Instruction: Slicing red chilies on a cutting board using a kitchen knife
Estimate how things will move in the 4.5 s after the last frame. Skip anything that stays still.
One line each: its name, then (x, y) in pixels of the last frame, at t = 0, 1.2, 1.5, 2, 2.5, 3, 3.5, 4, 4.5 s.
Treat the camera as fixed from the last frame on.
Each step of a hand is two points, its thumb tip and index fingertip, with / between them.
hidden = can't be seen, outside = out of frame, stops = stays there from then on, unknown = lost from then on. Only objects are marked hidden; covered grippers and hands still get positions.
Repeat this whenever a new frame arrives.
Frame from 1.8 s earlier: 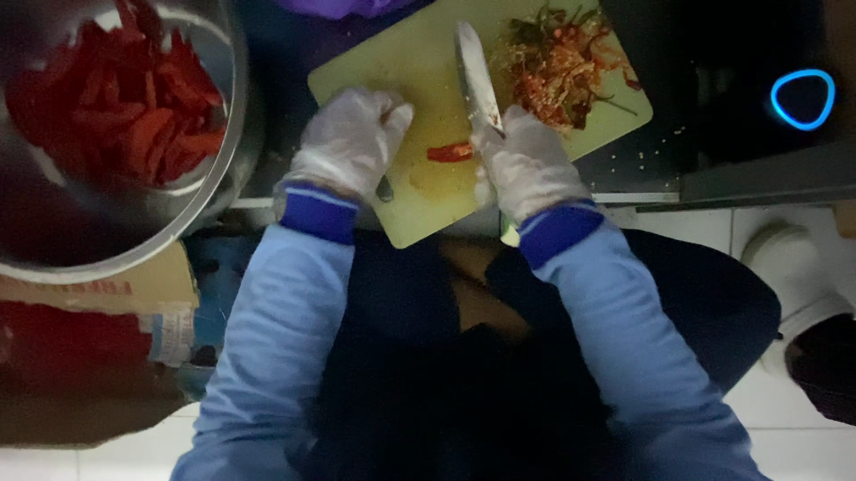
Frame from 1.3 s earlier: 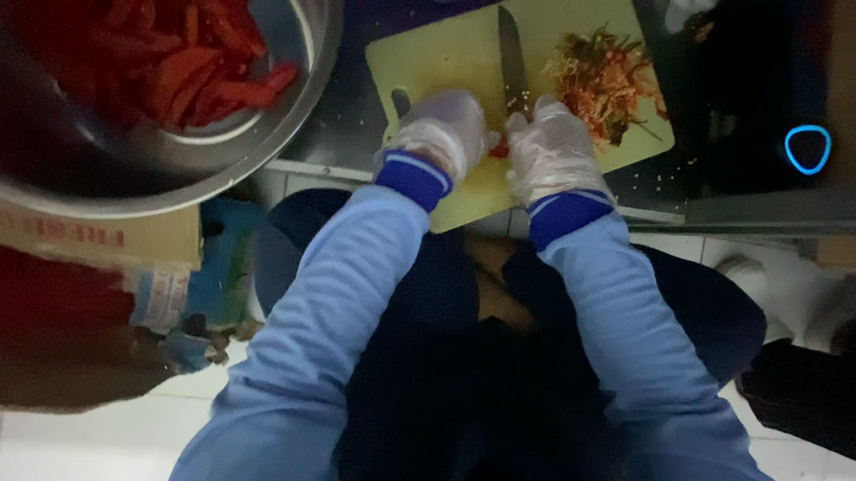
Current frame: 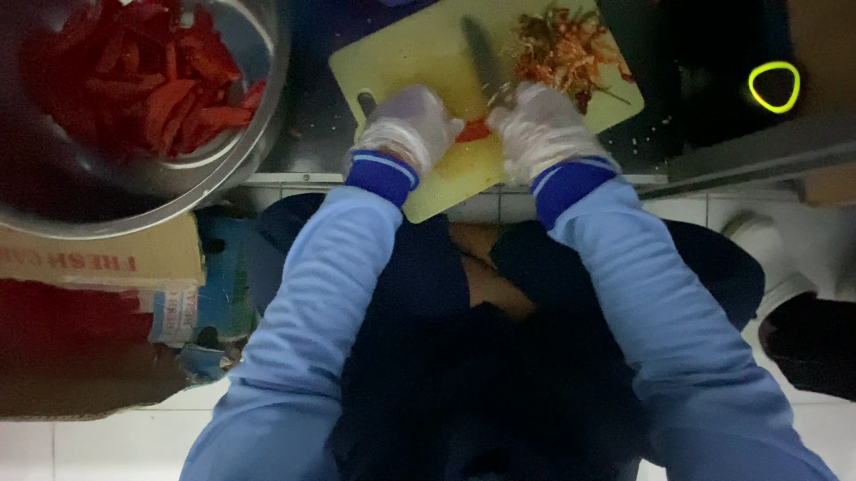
kitchen knife: (487, 67) (528, 87) (501, 108) (517, 102) (507, 114) (507, 120) (524, 72) (526, 75) (488, 111)
red chili half: (472, 131) (480, 121) (484, 115) outside hidden hidden hidden hidden hidden
red chili: hidden hidden hidden hidden hidden hidden (421, 89) (453, 105) (456, 100)
left hand: (461, 124)/(434, 126) (449, 128)/(428, 138) (471, 111)/(451, 121) (300, 21)/(285, 70) outside/(339, 1) outside (432, 85)/(429, 76) (441, 122)/(441, 92) (440, 104)/(438, 106)
right hand: (499, 134)/(498, 122) (534, 134)/(533, 140) (524, 155)/(520, 161) (524, 150)/(533, 149) (519, 148)/(527, 160) (516, 154)/(518, 154) (526, 122)/(540, 133) (534, 129)/(544, 134) (511, 163)/(514, 150)

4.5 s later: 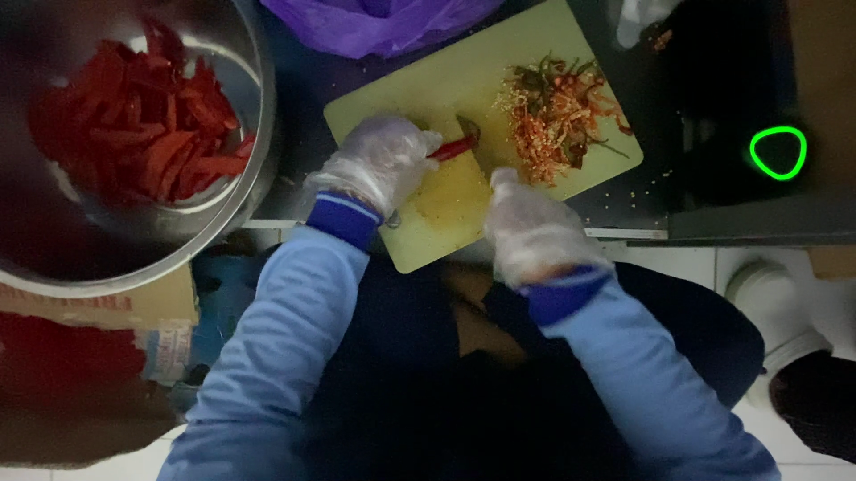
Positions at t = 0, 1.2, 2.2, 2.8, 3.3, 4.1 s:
kitchen knife: (483, 158) (509, 168) (490, 168) (487, 172) (484, 166) (477, 173)
red chili: (449, 148) (474, 168) (470, 177) (479, 177) (482, 175) (496, 168)
left hand: (432, 153)/(431, 153) (459, 166)/(455, 168) (449, 171)/(451, 152) (454, 173)/(441, 186) (451, 182)/(439, 188) (463, 187)/(453, 188)
right hand: (505, 212)/(510, 196) (524, 218)/(536, 200) (496, 217)/(506, 207) (490, 223)/(501, 214) (490, 215)/(500, 202) (484, 216)/(491, 212)

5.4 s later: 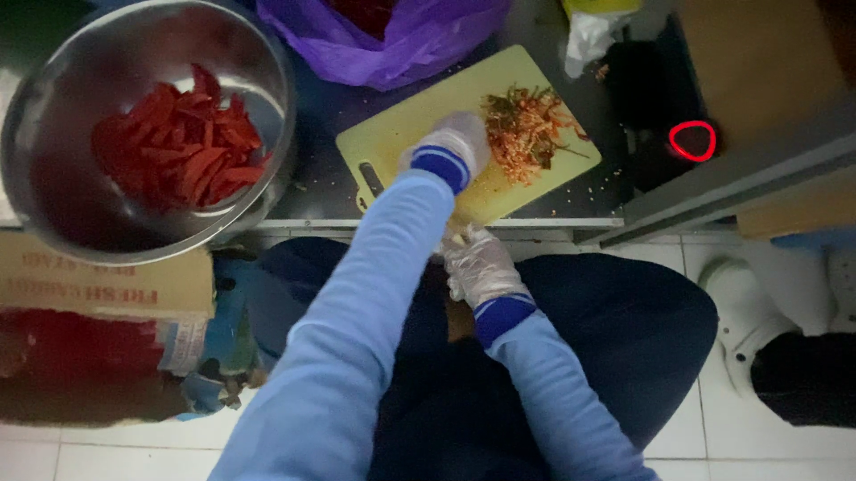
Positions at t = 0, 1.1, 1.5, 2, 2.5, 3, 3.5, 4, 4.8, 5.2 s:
kitchen knife: (451, 231) (445, 145) (448, 141) (479, 133) (461, 133) (499, 103) (516, 125) (490, 131) (499, 120) (483, 139)
red chili: hidden (449, 169) (456, 170) (463, 165) (457, 164) (459, 157) (469, 176) (473, 167) hidden hidden
left hand: (480, 134)/(466, 138) (439, 165)/(428, 171) (441, 161)/(430, 170) (442, 167)/(430, 176) (442, 163)/(431, 172) (446, 181)/(429, 188) (461, 161)/(446, 163) (452, 163)/(446, 170) (293, 65)/(254, 43) (407, 116)/(389, 116)
right hand: (471, 226)/(448, 238) (472, 197)/(471, 182) (470, 169)/(470, 173) (499, 166)/(504, 162) (509, 174)/(498, 166) (512, 147)/(509, 145) (507, 165)/(520, 175) (512, 168)/(509, 170) (501, 159)/(517, 166) (494, 173)/(504, 179)

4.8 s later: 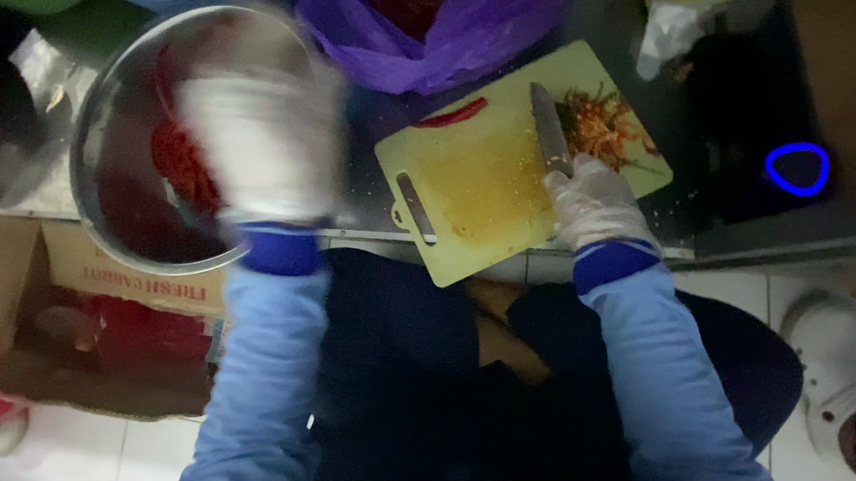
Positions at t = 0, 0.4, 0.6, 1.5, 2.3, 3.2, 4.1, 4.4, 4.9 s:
kitchen knife: (551, 132) (531, 152) (531, 151) (491, 171) (501, 132) (564, 126) (536, 120) (500, 147) (547, 136)
red chili half: (453, 116) (460, 109) (453, 127) (484, 193) (490, 187) (487, 186) (505, 176) (495, 180) (395, 135)
left hand: (326, 82)/(287, 62) (451, 123)/(433, 122) (449, 136)/(438, 127) (473, 194)/(463, 195) (478, 187)/(461, 191) (457, 197)/(482, 168) (480, 176)/(461, 178) (481, 176)/(463, 176) (310, 139)/(327, 126)
right hand: (550, 177)/(568, 184) (540, 193)/(553, 197) (541, 186)/(553, 195) (504, 217)/(509, 215) (513, 174)/(522, 181) (553, 166)/(573, 175) (560, 184)/(554, 174) (518, 183)/(520, 184) (550, 181)/(566, 189)

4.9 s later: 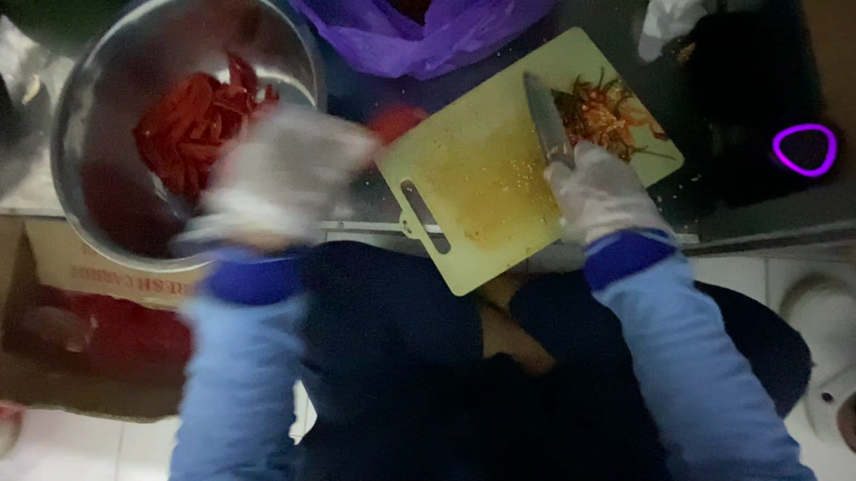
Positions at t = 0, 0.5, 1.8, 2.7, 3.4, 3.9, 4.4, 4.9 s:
kitchen knife: (548, 123) (518, 162) (577, 141) (542, 153) (517, 157) (561, 142) (543, 171) (545, 182)
long red chili: hidden hidden (519, 160) (479, 157) (502, 169) (521, 188) (499, 179) (505, 193)
dark red chili: hidden hidden (483, 164) (370, 194) stops
right hand: (552, 170)/(567, 177) (533, 207)/(538, 204) (571, 183)/(592, 197) (550, 194)/(564, 205) (536, 196)/(537, 155) (577, 187)/(585, 175) (564, 200)/(568, 190) (560, 231)/(568, 211)

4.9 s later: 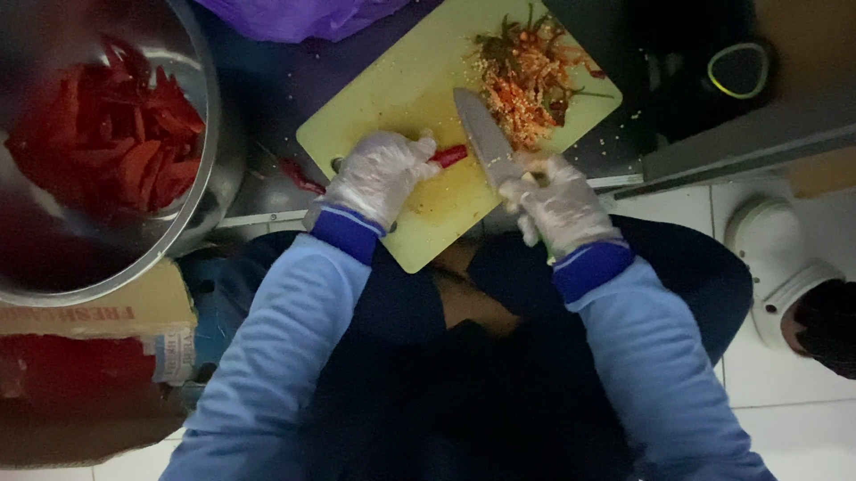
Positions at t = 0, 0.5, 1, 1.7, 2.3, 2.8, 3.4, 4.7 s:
kitchen knife: (487, 140) (477, 138) (471, 151) (472, 149) (455, 156) (449, 158) (438, 159) (432, 220)
left hand: (430, 161)/(429, 150) (434, 155)/(429, 153) (440, 160)/(431, 153) (426, 172)/(421, 172) (436, 166)/(423, 174) (422, 174)/(418, 171) (428, 169)/(428, 169) (491, 123)/(460, 108)
right hand: (508, 191)/(514, 167) (495, 184)/(499, 176) (485, 192)/(494, 189) (494, 211)/(499, 193) (469, 215)/(478, 207) (468, 212)/(475, 202) (456, 215)/(460, 204) (428, 242)/(438, 236)

